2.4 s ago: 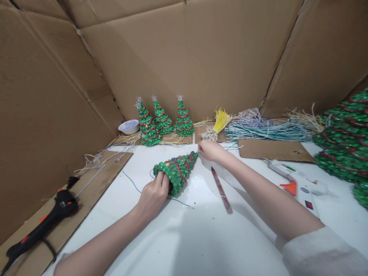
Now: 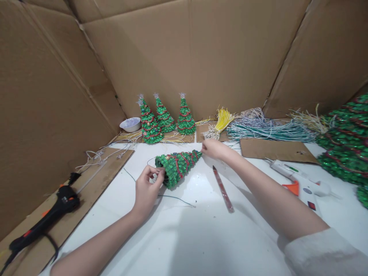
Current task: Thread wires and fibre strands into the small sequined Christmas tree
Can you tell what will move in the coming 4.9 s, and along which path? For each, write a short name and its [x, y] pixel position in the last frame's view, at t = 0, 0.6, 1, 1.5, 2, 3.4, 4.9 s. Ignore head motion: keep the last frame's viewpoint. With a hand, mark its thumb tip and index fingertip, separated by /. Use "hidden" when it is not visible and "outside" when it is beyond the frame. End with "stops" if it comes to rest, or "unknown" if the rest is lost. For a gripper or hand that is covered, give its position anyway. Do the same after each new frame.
small sequined Christmas tree: [177, 166] [177, 167] [171, 169] [169, 169] [169, 168] [167, 170] [163, 179]
clear star topper with wire strands: [204, 151] [204, 150] [201, 153] [198, 155] [202, 154] [200, 155] [205, 179]
left hand: [163, 172]/[159, 177] [162, 167]/[159, 171] [155, 165]/[155, 171] [153, 163]/[152, 168] [144, 162]/[149, 166] [136, 167]/[141, 168] [141, 158]/[141, 159]
right hand: [200, 152]/[203, 151] [201, 150]/[205, 150] [199, 153]/[202, 153] [198, 156]/[199, 158] [202, 152]/[205, 152] [205, 152]/[204, 152] [213, 180]/[210, 183]

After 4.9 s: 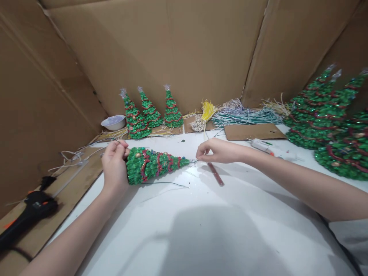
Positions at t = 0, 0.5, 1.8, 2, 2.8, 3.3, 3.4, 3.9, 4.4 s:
clear star topper with wire strands: [194, 161] [195, 164] [194, 165] [194, 165] [193, 167] stops
left hand: [127, 146]/[127, 146] [129, 144]/[131, 146] [135, 150]/[132, 150] [128, 151]/[126, 153] [115, 149]/[121, 152] [112, 149]/[120, 151] [113, 150]/[119, 152] [119, 153]/[122, 153] [113, 151]/[120, 149]
right hand: [202, 159]/[199, 163] [199, 164]/[202, 170] [187, 171]/[188, 169] [187, 172]/[188, 170] [188, 162]/[198, 168] [190, 170]/[194, 169] [192, 169]/[194, 169] [191, 165]/[191, 169] [193, 167]/[191, 172]

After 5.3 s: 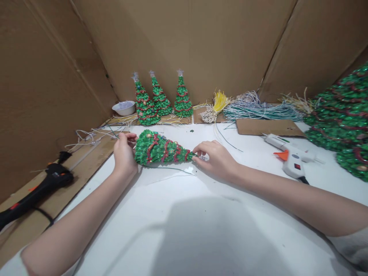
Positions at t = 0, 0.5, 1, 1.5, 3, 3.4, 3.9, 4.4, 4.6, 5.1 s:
left hand: [121, 133]/[135, 136] [125, 131]/[137, 139] [138, 136]/[141, 136] [133, 131]/[136, 130] [137, 132]/[138, 135] [138, 135]/[139, 137] [142, 132]/[142, 135] [136, 134]/[139, 138] stops

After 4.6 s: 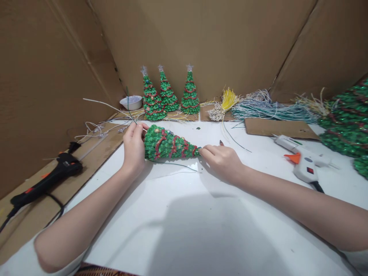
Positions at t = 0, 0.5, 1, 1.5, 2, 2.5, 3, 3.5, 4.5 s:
left hand: [144, 126]/[147, 132] [142, 125]/[148, 132] [143, 126]/[148, 131] [148, 126]/[149, 130] [151, 126]/[150, 130] [151, 126]/[150, 130] [149, 127]/[150, 131] [148, 127]/[150, 131] [146, 127]/[151, 131]

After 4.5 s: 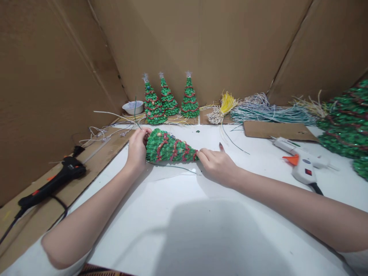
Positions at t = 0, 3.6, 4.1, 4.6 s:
white hot glue gun: [301, 155] [297, 147] [305, 141] [298, 161]
right hand: [204, 158]/[200, 160] [298, 157]/[310, 163] [296, 151]/[309, 155] [279, 174]/[282, 181]

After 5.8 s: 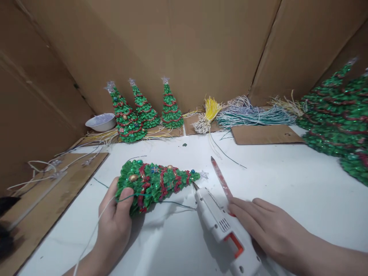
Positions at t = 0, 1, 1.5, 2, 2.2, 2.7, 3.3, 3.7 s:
white hot glue gun: [225, 230] [226, 225] [229, 221] [233, 223] stops
left hand: [131, 186]/[137, 182] [135, 185]/[134, 192] [135, 186]/[136, 192] [139, 185]/[138, 187] [140, 184]/[138, 188] [140, 186]/[137, 190] [140, 185]/[139, 185] [140, 185]/[139, 187]
right hand: [250, 220]/[228, 212] [250, 214]/[229, 209] [248, 212]/[230, 212] [250, 216]/[231, 215] [249, 215]/[232, 215] [250, 215]/[231, 214] [250, 215]/[236, 220] [251, 216]/[237, 222]

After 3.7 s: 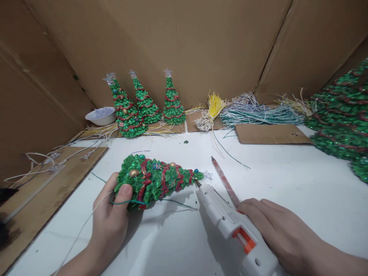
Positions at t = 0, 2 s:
white hot glue gun: [236, 226] [314, 150]
right hand: [254, 219]/[238, 224] [297, 156]/[317, 171]

